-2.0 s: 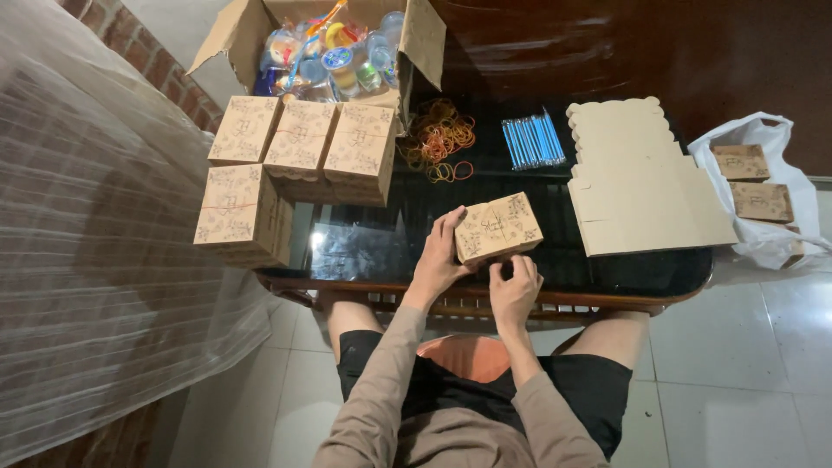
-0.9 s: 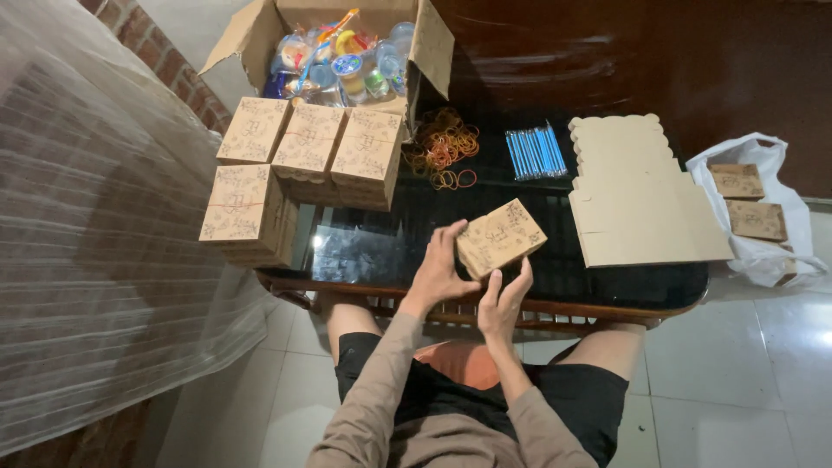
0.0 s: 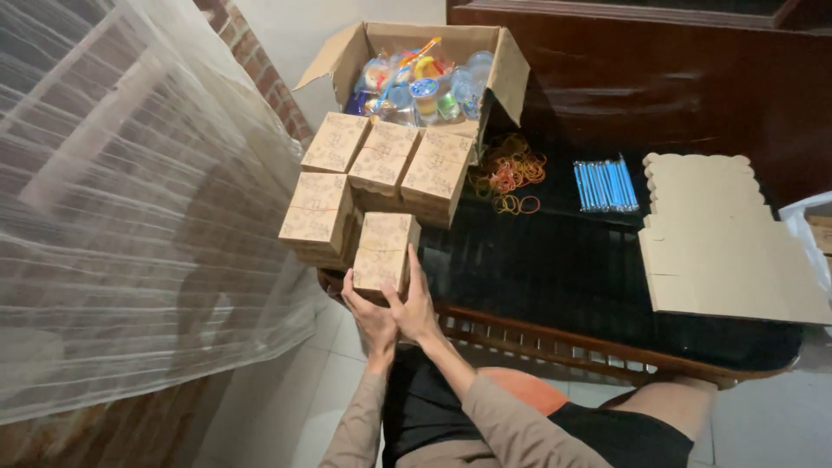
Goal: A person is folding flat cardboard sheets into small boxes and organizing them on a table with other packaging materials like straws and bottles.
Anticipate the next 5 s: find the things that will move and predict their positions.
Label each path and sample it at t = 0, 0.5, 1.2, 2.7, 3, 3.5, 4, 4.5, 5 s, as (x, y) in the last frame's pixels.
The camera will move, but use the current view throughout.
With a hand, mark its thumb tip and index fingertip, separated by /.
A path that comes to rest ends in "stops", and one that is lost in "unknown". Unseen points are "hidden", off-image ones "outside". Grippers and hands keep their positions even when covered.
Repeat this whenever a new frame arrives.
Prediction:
left hand: (396, 289)/(349, 272) (383, 266)/(347, 255) (394, 289)/(343, 264) (497, 258)/(494, 257) stops
right hand: (380, 283)/(410, 244) (376, 266)/(402, 248) (420, 298)/(434, 267) (688, 303)/(701, 277) (680, 298)/(695, 273) (718, 276)/(708, 273) (709, 282)/(717, 287) (722, 288)/(727, 272) (700, 289)/(738, 268)

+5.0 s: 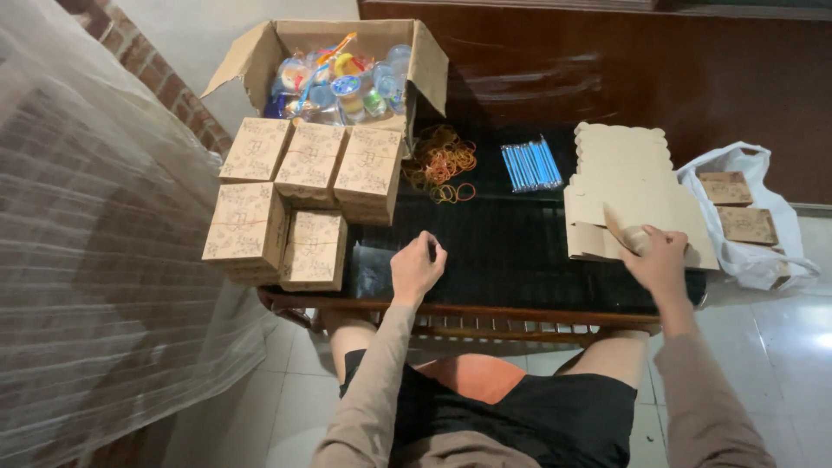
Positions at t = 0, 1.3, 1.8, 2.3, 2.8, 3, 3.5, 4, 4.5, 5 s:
flat scalloped cardboard box sheet: (630, 198) (660, 175) (626, 199) (622, 210) (639, 205) (621, 197) (580, 207) (509, 226) stops
left hand: (438, 248)/(433, 249) (435, 246)/(430, 247) (440, 249)/(437, 247) (623, 268)/(630, 233) (604, 259)/(600, 228) (600, 256)/(601, 228) (549, 251)/(553, 219) (471, 240)/(470, 223) (501, 271)/(495, 251) (488, 295)/(479, 258)
right hand: (621, 250)/(648, 227) (663, 235)/(670, 232) (666, 216)/(658, 241) (641, 234)/(652, 242) (656, 234)/(649, 253) (645, 238)/(640, 261) (589, 273)/(589, 244) (514, 315)/(501, 278) (492, 315)/(490, 270) (542, 286)/(549, 263)

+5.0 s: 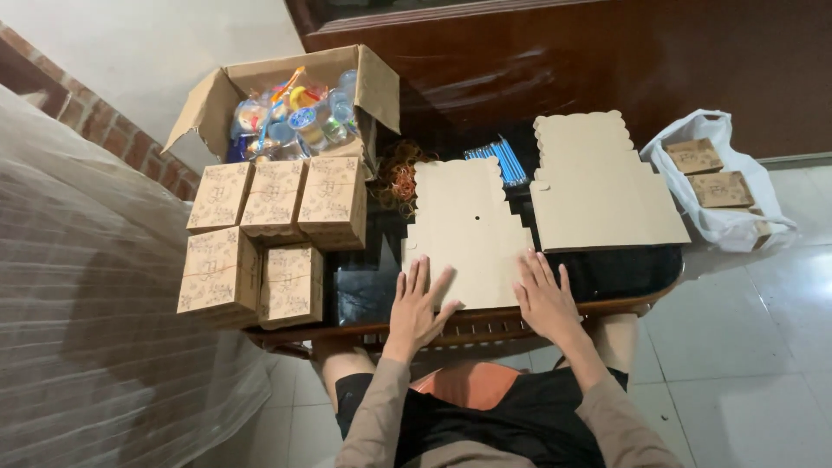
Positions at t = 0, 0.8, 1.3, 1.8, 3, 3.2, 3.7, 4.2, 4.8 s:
flat scalloped cardboard box sheet: (468, 235) (465, 242) (464, 241) (467, 242) (467, 250) stops
left hand: (459, 303)/(448, 267) (450, 284)/(441, 287) (447, 269)/(439, 252) (457, 286)/(446, 256) (439, 301)/(437, 265) (441, 332)/(443, 276) (425, 302)/(427, 281) (421, 282)/(391, 250) (423, 280)/(424, 268)
right hand: (515, 286)/(520, 261) (489, 286)/(511, 278) (491, 281)/(492, 241) (498, 281)/(507, 254) (509, 288)/(510, 262) (502, 321)/(508, 274) (529, 277)/(524, 276) (524, 269)/(539, 252) (429, 291)/(429, 266)

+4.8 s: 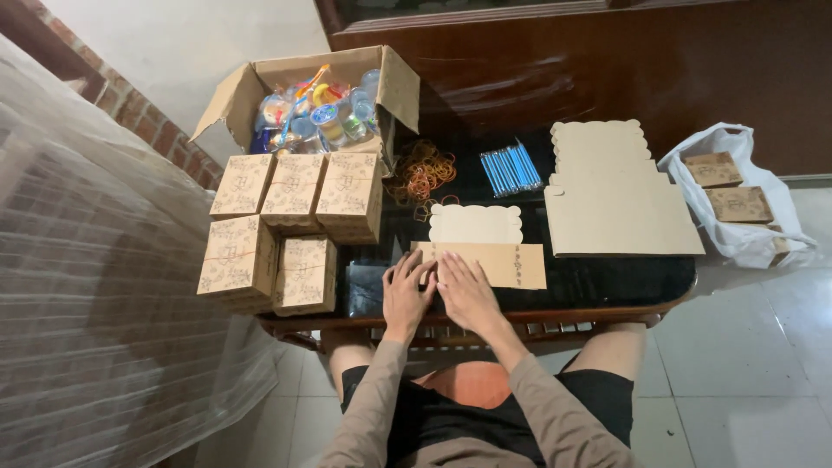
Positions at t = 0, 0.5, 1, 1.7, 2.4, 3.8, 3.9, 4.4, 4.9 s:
flat scalloped cardboard box sheet: (477, 255) (474, 253) (476, 254) (475, 255) (475, 254) (475, 238) (475, 237) (475, 238) (477, 249)
left hand: (432, 276)/(433, 265) (432, 277)/(434, 258) (505, 279)/(495, 251) (436, 270)/(417, 244) (434, 270)/(418, 244) (426, 270)/(426, 253) (428, 275)/(425, 250) (427, 271)/(417, 241) (423, 264)/(424, 249)
right hand: (438, 287)/(438, 263) (513, 270)/(526, 245) (514, 270)/(527, 246) (471, 281)/(476, 253) (497, 276)/(513, 243) (476, 283)/(478, 263) (475, 280)/(479, 259) (479, 280)/(489, 255) (468, 336)/(478, 298)

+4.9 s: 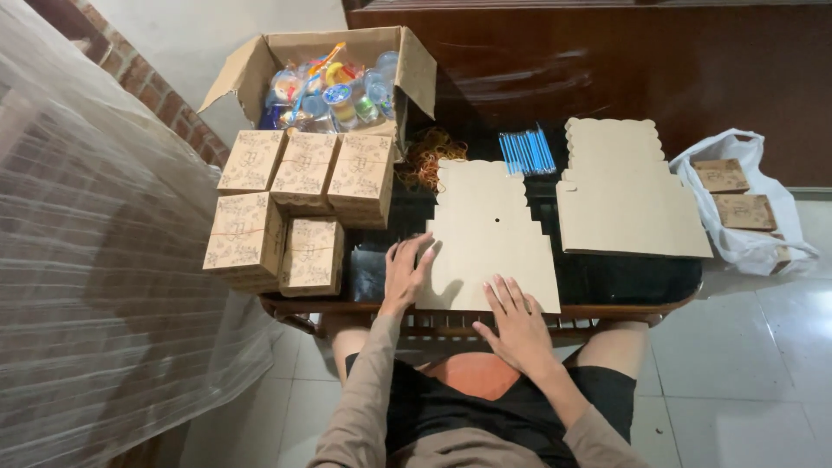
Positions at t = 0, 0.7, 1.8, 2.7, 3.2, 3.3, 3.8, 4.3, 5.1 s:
flat scalloped cardboard box sheet: (487, 239) (496, 255) stops
left hand: (433, 250)/(433, 236) (481, 270)/(472, 248) (477, 263)/(471, 247) stops
right hand: (474, 326)/(485, 288) (483, 327)/(490, 302) (485, 221)/(490, 175) (484, 220)/(493, 168) (486, 219)/(496, 176) stops

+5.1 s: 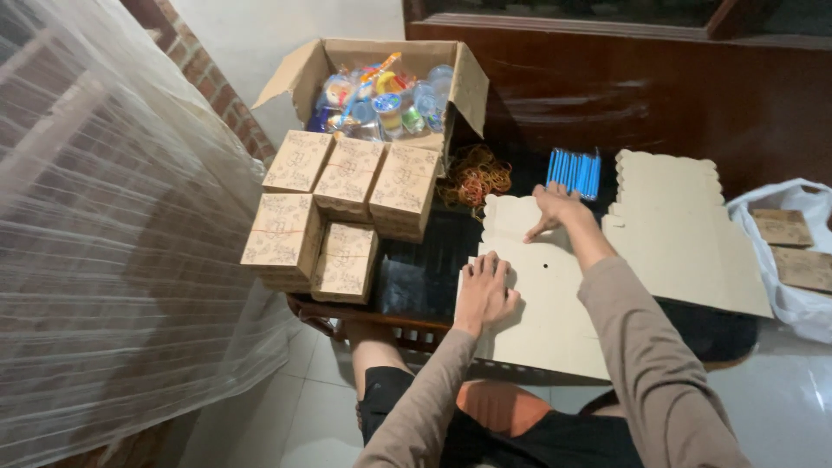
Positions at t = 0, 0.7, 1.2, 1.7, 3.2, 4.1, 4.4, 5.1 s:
left hand: (510, 291)/(506, 274) (512, 289)/(509, 273) (511, 288)/(507, 271) (567, 242)/(558, 217) (504, 245)/(482, 209) (530, 304)/(514, 269) (529, 305)/(513, 268) (521, 302)/(504, 260)
right hand: (524, 244)/(537, 199) (509, 231)/(522, 211) (547, 230)/(564, 213) (564, 259)/(564, 213) (552, 236)/(568, 216) (549, 237)/(561, 214) (540, 214)/(542, 208) (557, 258)/(550, 250)

